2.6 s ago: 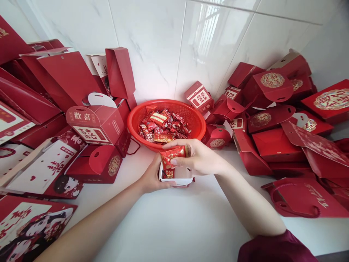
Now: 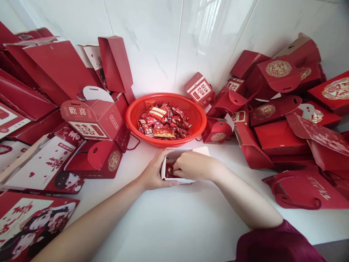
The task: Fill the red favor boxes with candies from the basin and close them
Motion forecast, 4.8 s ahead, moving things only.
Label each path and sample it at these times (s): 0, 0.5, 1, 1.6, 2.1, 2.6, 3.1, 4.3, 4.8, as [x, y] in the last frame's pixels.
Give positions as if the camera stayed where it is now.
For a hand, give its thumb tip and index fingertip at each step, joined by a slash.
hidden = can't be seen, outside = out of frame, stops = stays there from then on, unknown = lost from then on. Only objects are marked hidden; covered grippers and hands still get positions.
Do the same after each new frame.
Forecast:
red favor box with double-happiness label: [177, 170] [177, 168] [177, 166] [180, 170] [180, 170] [180, 169] [178, 170] [178, 187] [179, 189]
red and gold candy packet: [181, 170] [181, 168] [180, 167] [183, 172] [184, 171] [183, 172] hidden [184, 190] [183, 195]
small red candy with checkered ends: hidden hidden hidden [175, 130] [181, 151] [176, 162] hidden hidden hidden
left hand: [178, 186]/[175, 151] [176, 181]/[172, 149] [176, 180]/[172, 149] [177, 187]/[174, 153] [179, 187]/[175, 153] [178, 183]/[174, 151] [178, 184]/[175, 151] [154, 171]/[163, 163] [158, 184]/[163, 164]
right hand: [177, 171]/[183, 177] [174, 148]/[173, 154] [170, 130]/[172, 129] [176, 132]/[170, 124] [186, 152]/[174, 140] [185, 144]/[178, 148] [185, 167]/[181, 175] [195, 201]/[189, 157] [215, 197]/[206, 192]

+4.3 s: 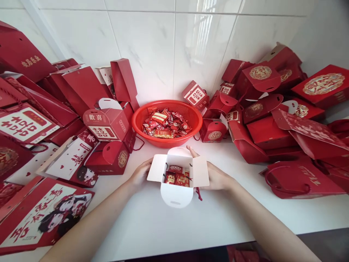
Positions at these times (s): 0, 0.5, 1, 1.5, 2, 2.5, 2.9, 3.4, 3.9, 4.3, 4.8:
red favor box with double-happiness label: [178, 178] [178, 178] [176, 176] [176, 175] [175, 179] [159, 170] [139, 164] [102, 143] [102, 144] [101, 141] [92, 141]
left hand: [157, 165]/[165, 159] [160, 173]/[163, 157] [166, 176]/[171, 169] [163, 168]/[154, 148] [164, 176]/[172, 167] [167, 184]/[158, 159] [140, 175]/[135, 149] [103, 141]/[95, 130] [104, 140]/[93, 129] [107, 137]/[85, 124] [181, 175]/[188, 168]
right hand: [193, 189]/[187, 152] [209, 184]/[202, 181] [192, 207]/[179, 175] [186, 180]/[184, 165] [185, 179]/[181, 158] [177, 198]/[172, 173] [192, 166]/[192, 154] [190, 170]/[189, 157] [190, 170]/[188, 157] [210, 158]/[204, 154] [280, 144]/[276, 136]

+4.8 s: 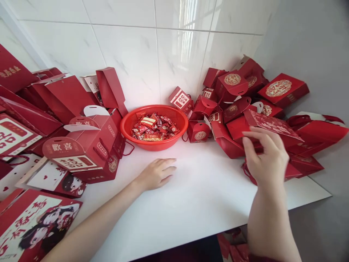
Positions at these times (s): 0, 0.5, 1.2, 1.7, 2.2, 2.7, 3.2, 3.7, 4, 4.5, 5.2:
red favor box with round gold emblem: [198, 131] [198, 131] [195, 131] [195, 132] [169, 165] [176, 172] [169, 166] [164, 164] [164, 173] [164, 170] [164, 170]
left hand: [170, 176]/[176, 168] [175, 179]/[179, 163] [174, 178]/[178, 164] [174, 178]/[178, 164] [162, 157]/[165, 152] [161, 150]/[157, 157] [174, 185]/[169, 160] [163, 164]/[164, 177] [166, 183]/[169, 171] [153, 175]/[146, 166] [162, 179]/[154, 154]

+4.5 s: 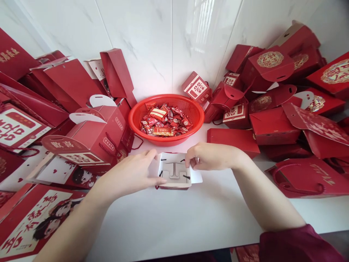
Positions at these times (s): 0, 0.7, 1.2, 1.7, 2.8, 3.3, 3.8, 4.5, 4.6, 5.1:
red favor box with round gold emblem: [176, 171] [176, 170] [176, 172] [182, 179] [178, 166] [178, 166] [177, 165] [177, 165] [177, 165] [180, 171]
red candy packet with black lettering: hidden hidden hidden hidden hidden hidden hidden hidden [166, 126] [185, 161]
gold-orange snack packet: [163, 131] [163, 131] [163, 131] [163, 131] [163, 131] [170, 120] [176, 109] [179, 117] stops
left hand: [164, 177]/[156, 165] [173, 181]/[165, 151] [182, 196]/[172, 181] [185, 199]/[175, 187] [179, 179]/[172, 149] [177, 181]/[172, 150] [177, 181]/[173, 150] [177, 180]/[172, 150] [177, 180]/[172, 150] [179, 186]/[176, 152]
right hand: [197, 166]/[188, 171] [194, 164]/[190, 168] [196, 162]/[184, 167] [182, 158]/[181, 163] [190, 120]/[183, 129] [163, 136]/[154, 137] [167, 124]/[169, 121] [166, 135]/[162, 126] [168, 133]/[165, 124] [191, 169]/[183, 163]

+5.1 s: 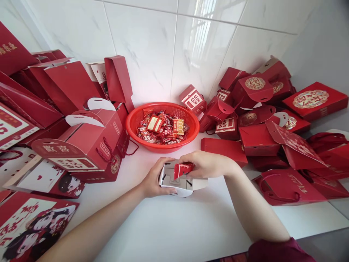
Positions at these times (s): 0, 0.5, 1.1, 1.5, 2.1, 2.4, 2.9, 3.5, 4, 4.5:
red favor box with round gold emblem: [178, 180] [177, 178] [177, 178] [176, 177] [175, 176] [176, 177] [177, 176] [178, 175] [176, 173] [174, 169]
red candy packet with black lettering: [183, 170] [181, 159] [180, 160] [179, 163] [174, 177] [172, 178] [171, 177] [169, 175] [168, 174] [168, 171]
left hand: [176, 195]/[174, 160] [175, 193]/[173, 160] [175, 191]/[173, 160] [176, 191]/[173, 159] [178, 195]/[175, 160] [178, 196]/[176, 161] [178, 196]/[176, 161] [176, 190]/[172, 158] [175, 190]/[171, 158] [172, 183]/[168, 155]
right hand: [189, 177]/[181, 171] [180, 172]/[175, 168] [179, 170]/[171, 167] [181, 170]/[168, 166] [190, 180]/[188, 189] [186, 177]/[187, 183] [179, 183]/[183, 186] [176, 161]/[177, 167] [167, 140]/[156, 132] [166, 140]/[162, 137]

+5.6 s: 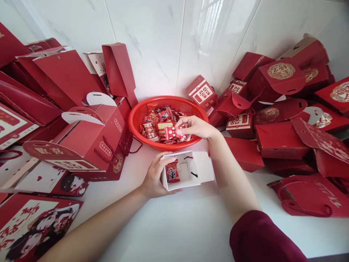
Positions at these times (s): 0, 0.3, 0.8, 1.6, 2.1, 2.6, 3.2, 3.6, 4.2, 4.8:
red favor box with round gold emblem: [182, 171] [181, 169] [180, 171] [175, 169] [180, 169] stops
red polka-dot candy packet: [173, 133] [181, 142] [185, 170] stops
small red and white candy: hidden hidden hidden hidden hidden hidden hidden hidden [175, 129] [187, 136]
left hand: [182, 191]/[175, 160] [182, 188]/[175, 157] [181, 187]/[174, 158] [180, 184]/[173, 154] stops
right hand: [177, 132]/[175, 130] [185, 141]/[183, 143] [190, 157]/[185, 163] [180, 170]/[179, 172] [185, 128]/[178, 133] [181, 138]/[174, 138] [181, 144]/[170, 139] [176, 139]/[174, 142] [180, 127]/[184, 130] [187, 124]/[179, 130]

